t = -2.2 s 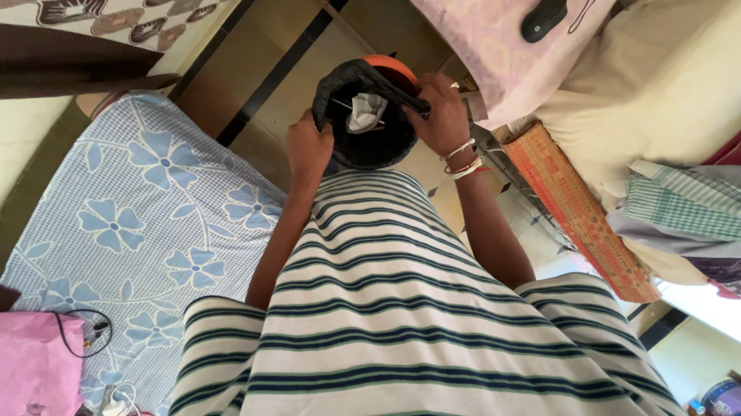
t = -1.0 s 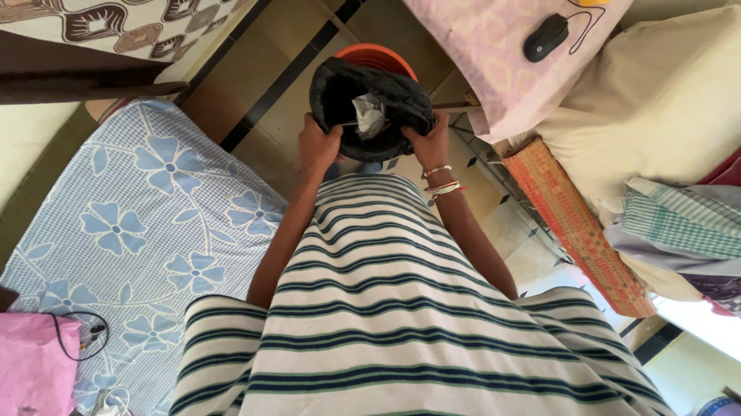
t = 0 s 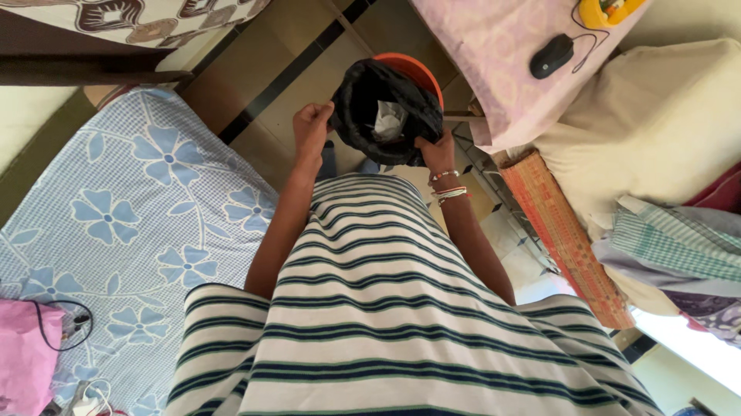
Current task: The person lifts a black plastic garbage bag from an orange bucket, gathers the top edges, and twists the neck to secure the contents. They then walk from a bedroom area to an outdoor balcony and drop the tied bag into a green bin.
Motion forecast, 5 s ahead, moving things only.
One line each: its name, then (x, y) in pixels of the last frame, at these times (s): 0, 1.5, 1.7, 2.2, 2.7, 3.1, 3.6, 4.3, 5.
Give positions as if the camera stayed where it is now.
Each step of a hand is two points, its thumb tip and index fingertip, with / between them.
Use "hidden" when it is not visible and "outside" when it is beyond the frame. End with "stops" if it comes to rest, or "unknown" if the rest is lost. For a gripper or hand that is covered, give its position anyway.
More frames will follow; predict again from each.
black plastic garbage bag: (387, 113) (398, 100) (398, 102) (389, 107) (381, 102) (370, 97) (367, 101) (374, 92) (382, 99)
small orange bucket: (395, 99) (382, 112) (385, 115) (381, 99) (368, 93) (357, 87) stops
left hand: (331, 101)/(329, 118) (382, 70)/(381, 61) (374, 75)/(373, 56) (367, 91)/(365, 82) (362, 94)/(357, 92) (356, 88)/(351, 84) (354, 94)/(350, 91) (355, 93)/(349, 89) (343, 87)/(338, 81)
right hand: (416, 140)/(429, 129) (406, 132)/(418, 121) (408, 134)/(418, 120) (402, 136)/(412, 121) (391, 126)/(397, 113) (371, 105)/(374, 96) (371, 109)/(374, 100) (386, 111)/(391, 107) (415, 120)/(413, 125)

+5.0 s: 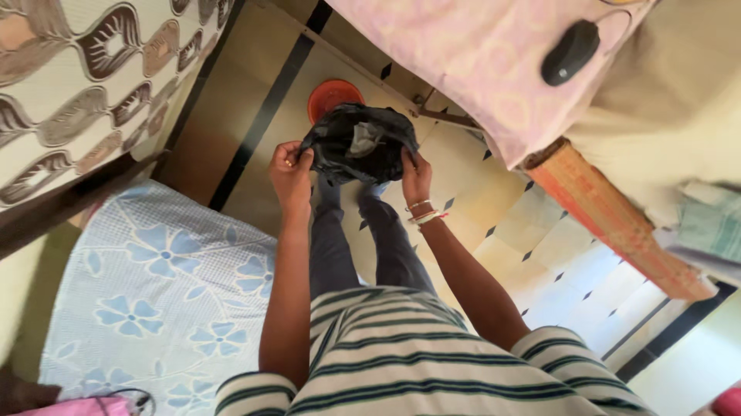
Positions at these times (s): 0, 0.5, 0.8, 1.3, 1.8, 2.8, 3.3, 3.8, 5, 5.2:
black plastic garbage bag: (360, 143) (370, 164) (376, 179) (386, 195) (401, 204) (405, 225) (423, 244) (446, 275) (504, 345) (512, 348)
left hand: (310, 149)/(303, 145) (316, 170)/(310, 163) (318, 182)/(316, 178) (333, 189)/(331, 179) (353, 213)/(354, 170) (336, 183)/(335, 176) (384, 206)/(394, 201) (426, 267)/(430, 258) (522, 323)/(511, 316) (534, 327)/(530, 321)
right hand: (404, 151)/(404, 154) (415, 181)/(424, 183) (415, 195)/(431, 201) (427, 220)/(436, 219) (432, 235)/(436, 224) (427, 264)/(439, 270) (441, 276)/(452, 272) (451, 304)/(460, 299) (496, 363)/(516, 361) (498, 368)/(520, 368)

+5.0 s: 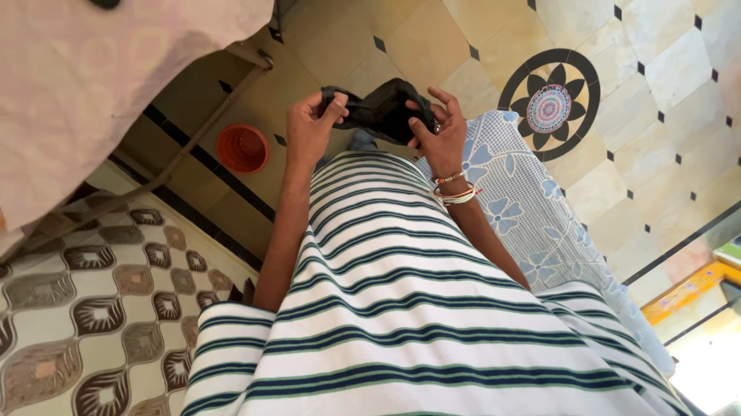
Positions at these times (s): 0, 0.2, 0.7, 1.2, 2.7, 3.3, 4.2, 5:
black plastic garbage bag: (384, 112) (400, 100) (443, 90) (467, 64) (522, 22) (545, 7) outside outside
left hand: (342, 97)/(346, 100) (355, 82)/(360, 77) (403, 54)/(407, 55) (428, 16)/(427, 29) outside outside outside outside
right hand: (413, 122)/(430, 92) (435, 115)/(454, 82) (487, 92)/(487, 108) (506, 95)/(491, 109) (541, 67)/(528, 67) (537, 68)/(550, 72) (556, 48)/(581, 38) (566, 44)/(591, 30)

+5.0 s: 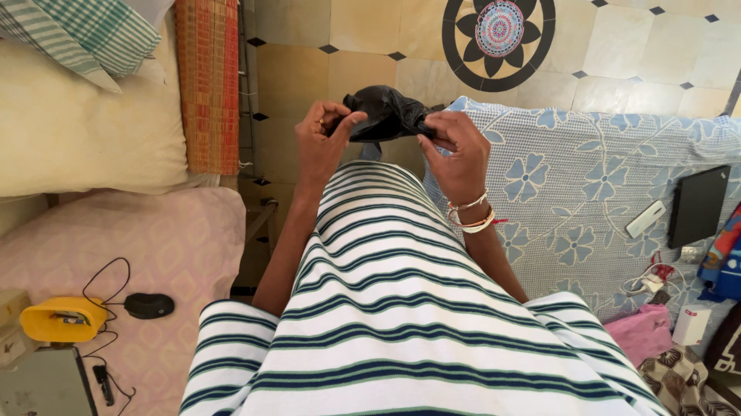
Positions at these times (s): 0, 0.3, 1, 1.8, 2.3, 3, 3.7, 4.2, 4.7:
black plastic garbage bag: (381, 113) (380, 114) (383, 139) (379, 135) (372, 142) (381, 130) (379, 126) (391, 121) (394, 119)
left hand: (358, 112)/(349, 116) (352, 111)/(350, 100) (383, 138)/(396, 131) (378, 129)/(378, 125) (379, 122)/(372, 123) (373, 115)/(375, 94) (374, 98)/(385, 98) (387, 126)/(402, 96) (388, 112)/(394, 102)
right hand: (419, 138)/(426, 120) (421, 136)/(421, 127) (390, 146)/(395, 139) (405, 142)/(398, 130) (373, 143)/(386, 119) (393, 134)/(387, 120) (394, 125)/(387, 111) (408, 106)/(406, 94) (410, 105)/(412, 97)

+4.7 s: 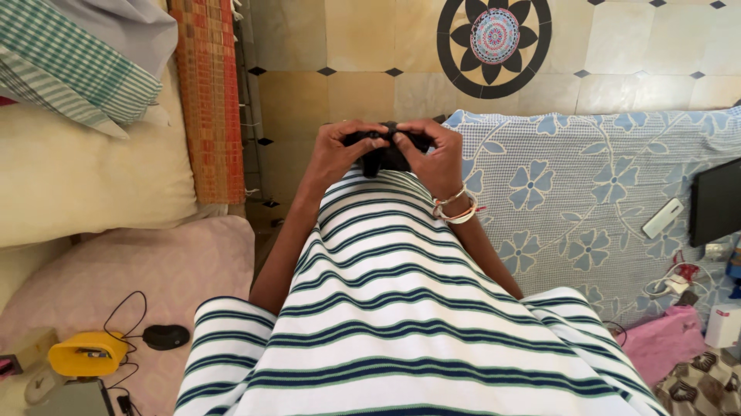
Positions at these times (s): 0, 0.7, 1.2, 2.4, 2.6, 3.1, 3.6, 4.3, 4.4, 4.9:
black plastic garbage bag: (383, 149) (386, 145) (395, 160) (389, 155) (390, 153) (388, 189) (383, 190) (382, 185) (381, 184) (374, 182)
left hand: (377, 142)/(382, 132) (357, 138)/(352, 138) (346, 144)/(348, 140) (355, 161)/(354, 165) (362, 163)/(361, 163) (399, 166)/(400, 157) (395, 176)/(393, 168) (387, 165)/(381, 162) (385, 164)/(379, 163) (370, 159)/(367, 160)
right hand: (397, 136)/(399, 128) (423, 146)/(427, 142) (462, 149)/(462, 140) (432, 157)/(436, 150) (437, 157)/(438, 145) (411, 172)/(408, 160) (404, 176)/(406, 165) (406, 176)/(406, 165) (406, 179)/(407, 170) (393, 175)/(393, 168)

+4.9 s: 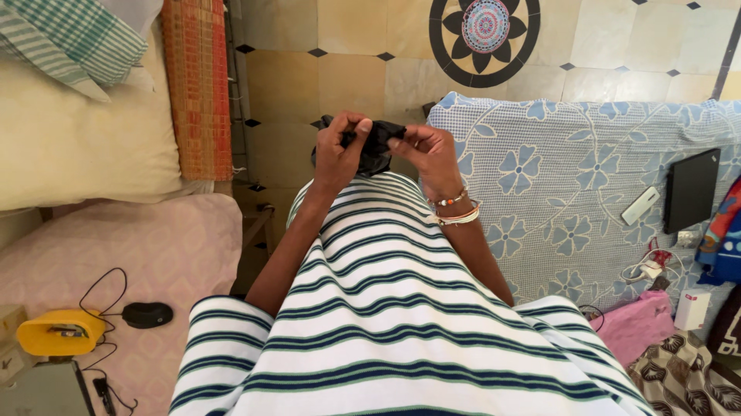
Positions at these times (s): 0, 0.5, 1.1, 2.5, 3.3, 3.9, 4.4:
black plastic garbage bag: (372, 148) (376, 151) (378, 152) (371, 153) (360, 137) (344, 98) (336, 93)
left hand: (368, 123)/(365, 124) (385, 141)/(376, 138) (373, 139)/(373, 141) (377, 151)/(364, 142) (369, 138)/(368, 152) (320, 87)/(322, 70) (301, 62)/(324, 53)
right hand: (391, 142)/(391, 135) (395, 135)/(397, 127) (409, 141)/(402, 142) (374, 148)/(380, 140) (380, 122)/(380, 116) (398, 87)/(392, 59) (353, 106)/(354, 107)

